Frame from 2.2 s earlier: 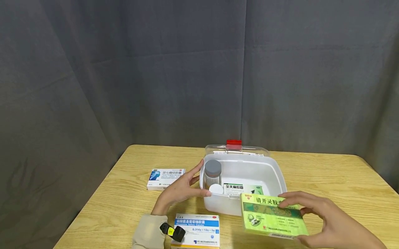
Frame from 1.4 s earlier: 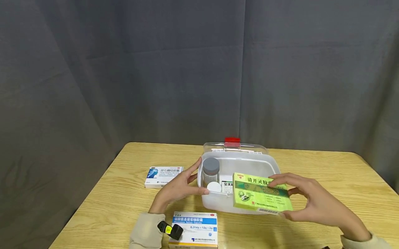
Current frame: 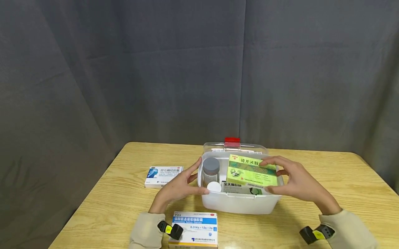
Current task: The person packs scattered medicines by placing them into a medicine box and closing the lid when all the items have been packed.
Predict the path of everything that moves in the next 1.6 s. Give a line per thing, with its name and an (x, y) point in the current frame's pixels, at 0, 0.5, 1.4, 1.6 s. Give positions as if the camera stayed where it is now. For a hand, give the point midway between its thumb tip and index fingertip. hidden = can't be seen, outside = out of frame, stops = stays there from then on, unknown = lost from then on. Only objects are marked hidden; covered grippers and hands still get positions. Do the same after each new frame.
green medicine carton: (252, 172) (247, 171) (245, 178) (245, 180)
right hand: (260, 174) (255, 173) (251, 177) (251, 179)

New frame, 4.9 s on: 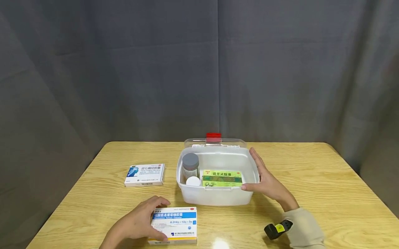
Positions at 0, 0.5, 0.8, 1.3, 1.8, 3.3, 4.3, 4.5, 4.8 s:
white medicine carton with blue and yellow stripes: (174, 224) (172, 224) (174, 221) (176, 219) (183, 219) (205, 181) (221, 165) (224, 165) (226, 167)
left hand: (173, 215) (171, 219) (171, 216) (173, 216) (176, 217) (197, 183) (211, 166) (214, 165) (217, 166)

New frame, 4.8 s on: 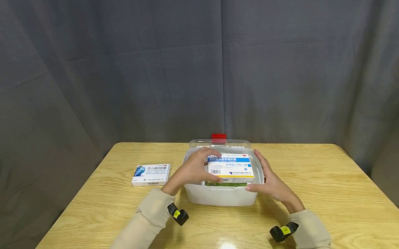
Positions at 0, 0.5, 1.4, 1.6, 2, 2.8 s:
white medicine carton with blue and yellow stripes: (230, 167) (233, 173) (233, 176) stops
left hand: (221, 167) (225, 170) (223, 174) (223, 175) (224, 172) (218, 158)

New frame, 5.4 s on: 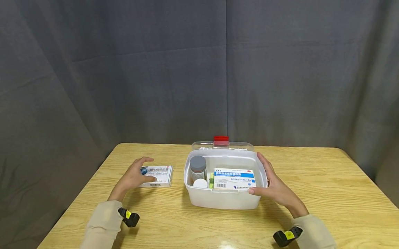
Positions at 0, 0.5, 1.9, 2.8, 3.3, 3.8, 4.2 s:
white medicine carton with blue head picture: (155, 176) (155, 175) (158, 174) (152, 163) (155, 156) (164, 150) (173, 148)
left hand: (158, 166) (154, 171) (155, 173) (147, 162) (149, 155) (158, 151) (166, 150)

